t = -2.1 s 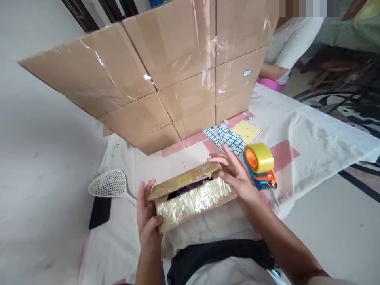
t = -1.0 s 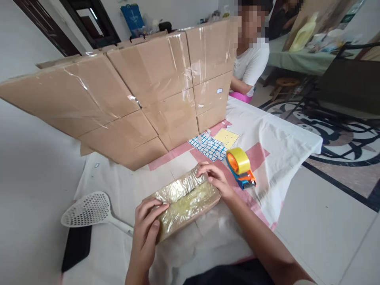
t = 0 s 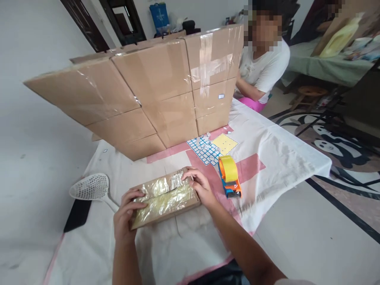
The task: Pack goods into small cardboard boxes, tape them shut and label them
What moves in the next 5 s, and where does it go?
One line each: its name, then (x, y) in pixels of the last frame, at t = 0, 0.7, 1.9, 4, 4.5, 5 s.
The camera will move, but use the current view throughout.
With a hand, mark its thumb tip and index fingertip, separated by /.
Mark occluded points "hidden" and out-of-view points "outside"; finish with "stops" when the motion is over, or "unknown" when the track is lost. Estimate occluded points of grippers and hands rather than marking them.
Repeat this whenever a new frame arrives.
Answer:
orange and blue tape dispenser with yellow roll: (230, 176) (230, 176) (230, 176) (229, 174) (223, 163) (224, 169)
left hand: (132, 207)/(144, 205) (128, 209)/(145, 207) (126, 213)/(140, 209) unknown
right hand: (190, 181)/(185, 178) (189, 182)/(187, 173) (191, 183)/(185, 173) (220, 168)/(226, 164) (218, 163)/(227, 155) (216, 168)/(221, 161)

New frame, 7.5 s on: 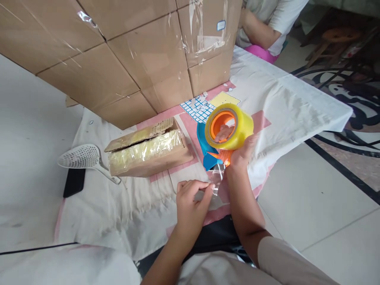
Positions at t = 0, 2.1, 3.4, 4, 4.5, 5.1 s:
cardboard box with yellowish taped flaps: (148, 150) (148, 150) (146, 153) (139, 154) (136, 157) (143, 154)
orange and blue tape dispenser with yellow roll: (224, 136) (212, 131) stops
strip of clear tape: (217, 177) (99, 170) hidden hidden hidden hidden
left hand: (210, 185)/(210, 190) (104, 170)/(111, 166) (124, 170)/(102, 150) (126, 165)/(102, 150) (126, 163)/(101, 149) (124, 168)/(106, 154)
right hand: (254, 127)/(229, 133) (231, 120)/(238, 116) (108, 150)/(111, 151) (81, 154)/(95, 155) (54, 160)/(74, 159) (94, 150)/(100, 154)

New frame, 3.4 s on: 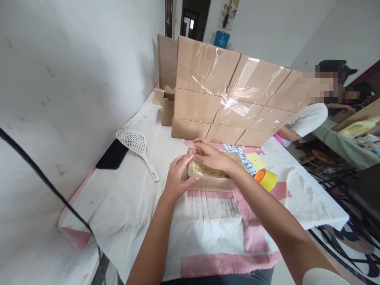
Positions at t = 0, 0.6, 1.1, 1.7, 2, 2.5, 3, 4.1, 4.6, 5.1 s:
left hand: (198, 176)/(190, 153) (198, 173)/(187, 153) (197, 171)/(185, 151) (195, 174)/(189, 157) (194, 173)/(194, 164) (195, 175)/(195, 164) (198, 172)/(199, 158) (197, 172)/(196, 159) stops
right hand: (193, 155)/(194, 157) (199, 153)/(201, 157) (196, 151)/(198, 155) (192, 151)/(193, 156) (192, 150)/(197, 143) (258, 148)/(257, 150) (249, 160)/(245, 158) (255, 160)/(253, 161) (254, 168)/(251, 168) (256, 168)/(254, 168)

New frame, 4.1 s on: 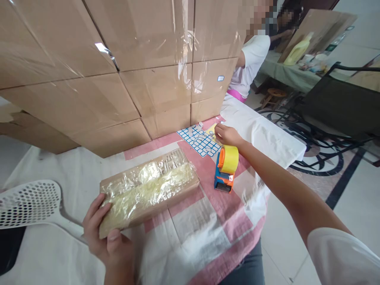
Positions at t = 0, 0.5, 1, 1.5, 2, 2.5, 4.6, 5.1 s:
cardboard box with yellowish taped flaps: (148, 190) (149, 191) (149, 191) (150, 190) (147, 190) (145, 192) (137, 201) (129, 209)
small blue-bordered label: hidden hidden hidden hidden hidden hidden (203, 153) (192, 169)
left hand: (117, 225)/(109, 203) (118, 224)/(112, 204) (118, 225)/(111, 204) (117, 225)/(111, 204) (116, 224)/(115, 197) (113, 227)/(119, 193) (138, 206)/(125, 194) (103, 234)/(85, 226)
right hand: (216, 135)/(214, 136) (217, 144)/(215, 145) (219, 144)/(217, 145) (217, 136)/(218, 136) (216, 138)/(212, 137) (216, 145)/(209, 142) (209, 157)/(205, 157) (195, 171)/(189, 170)

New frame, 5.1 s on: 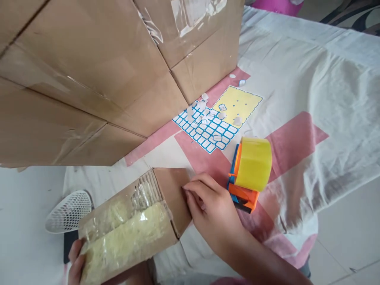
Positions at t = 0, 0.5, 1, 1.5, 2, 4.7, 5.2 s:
cardboard box with yellowish taped flaps: (134, 224) (131, 227) (134, 223) (132, 224) (134, 222) (299, 1) (299, 1)
small blue-bordered label: (183, 190) (180, 192) (182, 194) (182, 198) (182, 196) hidden hidden
left hand: (104, 261)/(90, 252) (112, 246)/(89, 241) (93, 277)/(81, 251) outside/(79, 253) outside/(87, 249) (260, 56)/(248, 43) unknown
right hand: (189, 192)/(178, 193) (189, 209)/(168, 198) (194, 213)/(175, 192) (195, 204)/(180, 203) (193, 203)/(175, 190) (328, 131)/outside (311, 51)/(323, 41)

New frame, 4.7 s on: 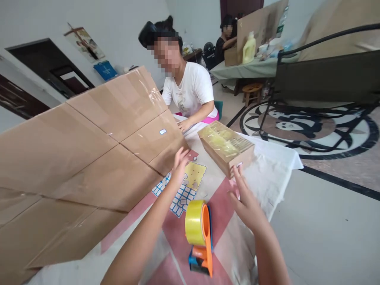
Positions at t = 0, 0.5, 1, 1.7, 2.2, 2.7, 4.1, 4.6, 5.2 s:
pink and white soft packet: hidden (37, 257) (37, 257) (35, 250) (14, 271) outside outside outside outside
right hand: (231, 189)/(238, 165) (212, 150)/(219, 142) (56, 273)/(59, 271) (35, 260)/(42, 243) outside outside outside outside outside

